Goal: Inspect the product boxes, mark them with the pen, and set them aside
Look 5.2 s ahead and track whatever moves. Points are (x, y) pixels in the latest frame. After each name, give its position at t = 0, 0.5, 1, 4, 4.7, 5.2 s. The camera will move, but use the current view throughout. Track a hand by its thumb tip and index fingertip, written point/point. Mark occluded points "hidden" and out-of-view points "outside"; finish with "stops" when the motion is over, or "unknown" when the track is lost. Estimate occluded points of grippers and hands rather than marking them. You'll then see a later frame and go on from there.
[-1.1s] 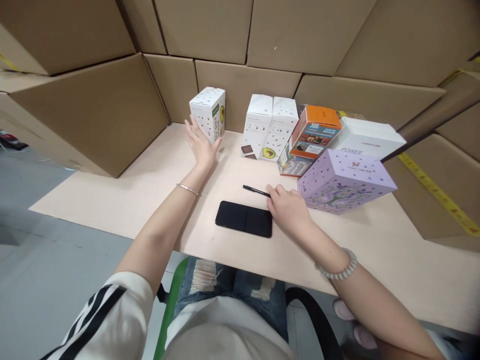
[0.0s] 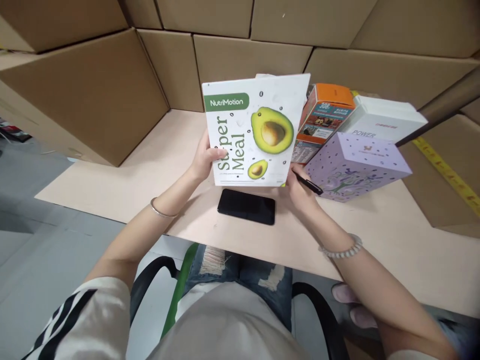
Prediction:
white avocado Super Meal box: (253, 131) (246, 141) (252, 149) (265, 170) (261, 170) (257, 161)
black pen: (307, 183) (292, 190) (294, 193) hidden (304, 191) (308, 173)
right hand: (282, 164)/(280, 172) (277, 175)/(269, 180) (275, 175)/(267, 182) unknown

